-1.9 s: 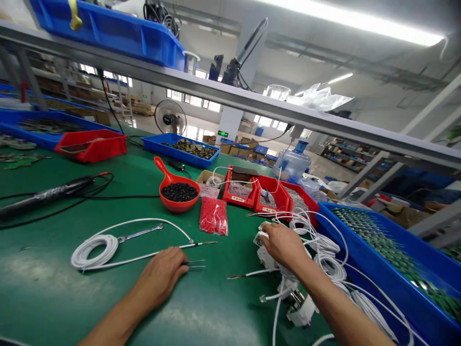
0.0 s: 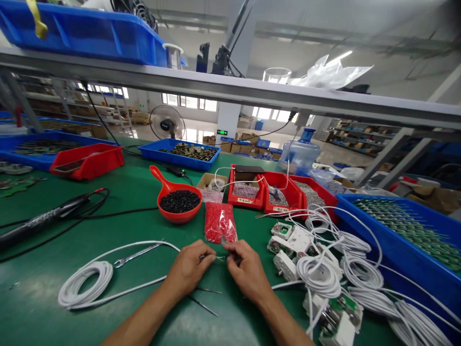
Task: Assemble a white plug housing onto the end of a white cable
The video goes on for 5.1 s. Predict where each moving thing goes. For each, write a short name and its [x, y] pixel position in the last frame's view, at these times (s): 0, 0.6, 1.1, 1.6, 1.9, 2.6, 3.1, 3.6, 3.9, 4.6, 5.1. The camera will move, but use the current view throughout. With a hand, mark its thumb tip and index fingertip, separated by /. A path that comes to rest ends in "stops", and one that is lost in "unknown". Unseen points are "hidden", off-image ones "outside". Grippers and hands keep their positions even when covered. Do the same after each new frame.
coiled white cable: [86, 285] [97, 280] stops
left hand: [214, 255]/[216, 258] [218, 258]/[215, 265] [218, 253]/[215, 258] [213, 244]/[212, 251] [214, 246]/[211, 254] [220, 255]/[219, 260] [219, 258]/[218, 262] [217, 258]/[217, 262] [215, 259]/[214, 262] [214, 266]/[218, 260] [211, 265]/[211, 274]
right hand: [231, 256]/[223, 247] [225, 260]/[222, 267] [225, 254]/[221, 252] [223, 258]/[219, 257] [227, 252]/[225, 250] [223, 256]/[222, 253] [223, 257]/[222, 255] [221, 261]/[221, 259] [223, 261]/[221, 258] [222, 264]/[221, 267] [218, 267]/[217, 267]

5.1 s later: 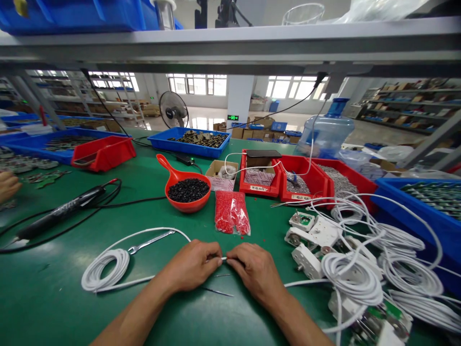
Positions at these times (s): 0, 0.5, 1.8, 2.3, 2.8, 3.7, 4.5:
coiled white cable: [105, 270] [104, 272] [109, 273] [108, 273] [103, 278] [98, 287] [98, 287]
metal tweezers: [211, 284] [211, 284] [211, 284] [211, 284] [211, 284] [217, 310] [224, 293]
left hand: [220, 259]/[220, 268] [218, 261]/[219, 269] [225, 258]/[222, 266] [225, 257]/[221, 264] [220, 249]/[223, 249] [208, 319]/[223, 288] [209, 297]/[218, 289]
right hand: [228, 260]/[228, 260] [228, 260]/[227, 262] [236, 260]/[233, 261] [233, 260]/[231, 263] [241, 247]/[236, 238] [315, 247]/[318, 235] [307, 247]/[299, 238]

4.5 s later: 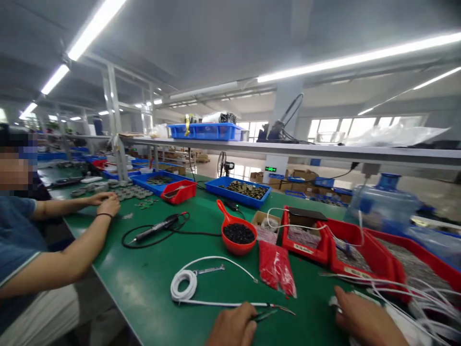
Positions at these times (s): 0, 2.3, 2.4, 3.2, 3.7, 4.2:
coiled white cable: [184, 285] [184, 285] [184, 285] [184, 285] [184, 285] [181, 276]
white plug housing: [337, 306] hidden hidden [270, 338] [296, 296] [289, 297]
metal tweezers: [261, 315] hidden hidden hidden [258, 330] [258, 330]
left hand: [247, 321]/[253, 317] [250, 323]/[245, 334] [257, 325]/[249, 345] [257, 322]/outside [269, 320]/[263, 312] [262, 274]/[263, 279]

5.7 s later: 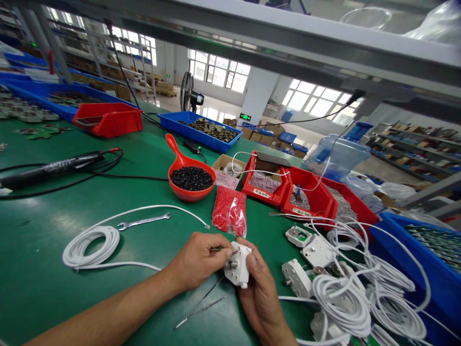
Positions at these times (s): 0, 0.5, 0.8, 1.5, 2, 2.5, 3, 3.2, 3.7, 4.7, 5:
coiled white cable: [91, 247] [87, 247] [88, 248] [91, 250] [93, 252] [85, 254] [84, 255] stops
white plug housing: [238, 264] [234, 265] [234, 266] [229, 270] [231, 274] [227, 274] [230, 272] [230, 273] [230, 275] [232, 278] [234, 276]
left hand: [230, 250]/[235, 257] [223, 256]/[229, 254] [206, 268]/[213, 259] [212, 264]/[210, 270] [216, 264]/[211, 277] [213, 259]/[204, 269] [217, 263]/[208, 274] [217, 264]/[207, 275] [218, 266]/[209, 276] [220, 263]/[206, 271] [216, 267]/[205, 271]
right hand: [250, 254]/[241, 242] [240, 259]/[237, 242] [239, 258]/[236, 242] [233, 260]/[225, 244] [238, 253]/[226, 250] [227, 269]/[225, 248] [217, 280]/[223, 251] [218, 280]/[223, 252] [219, 280]/[225, 252] [220, 280]/[225, 255] [223, 279]/[228, 256]

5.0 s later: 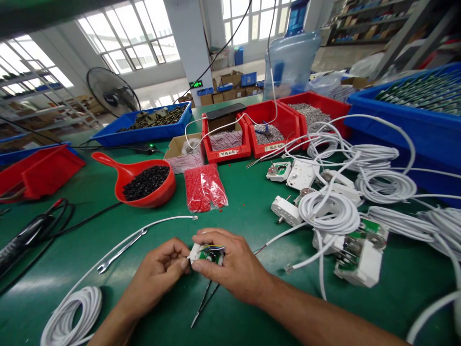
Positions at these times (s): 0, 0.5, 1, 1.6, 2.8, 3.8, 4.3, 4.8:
coiled white cable: [72, 316] [74, 315] [68, 323] [28, 339] [32, 338] outside outside [37, 341]
white plug housing: [206, 256] [205, 255] [204, 254] [192, 259] [191, 262] [192, 260] [195, 262] [197, 263]
small steel wrench: [122, 249] [122, 249] [122, 249] [122, 249] [122, 249] [122, 249] [122, 249] [139, 235]
left hand: [190, 256]/[188, 263] [190, 257]/[188, 265] [191, 252]/[188, 261] [176, 257]/[179, 265] [179, 258]/[181, 263] [175, 262]/[184, 260] [180, 265]/[183, 259] [125, 253]/[124, 254]
right hand: [194, 266]/[193, 240] [192, 270]/[198, 248] [195, 266]/[196, 250] [189, 254]/[197, 250] [183, 255]/[192, 254] [185, 256]/[195, 252] unknown

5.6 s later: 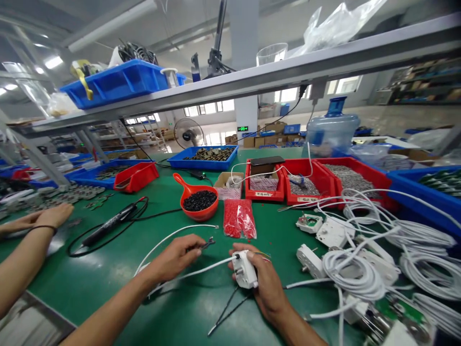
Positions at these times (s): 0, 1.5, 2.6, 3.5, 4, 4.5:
coiled white cable: [148, 282] [152, 299] [158, 300] [161, 319] [149, 296] [161, 317]
white plug housing: [244, 269] [242, 267] [241, 271] [235, 286] [240, 275] [241, 274]
small steel wrench: [202, 246] [232, 257] [227, 267] [214, 270] [215, 261] [230, 274]
left hand: [201, 250]/[206, 251] [213, 274]/[228, 264] [223, 263]/[221, 279] [217, 266]/[211, 273] [212, 256]/[209, 268] [232, 270]/[228, 289]
right hand: [247, 249]/[236, 246] [245, 253]/[238, 247] [252, 249]/[237, 250] [234, 256]/[221, 270] [246, 249]/[232, 256] [252, 253]/[235, 255]

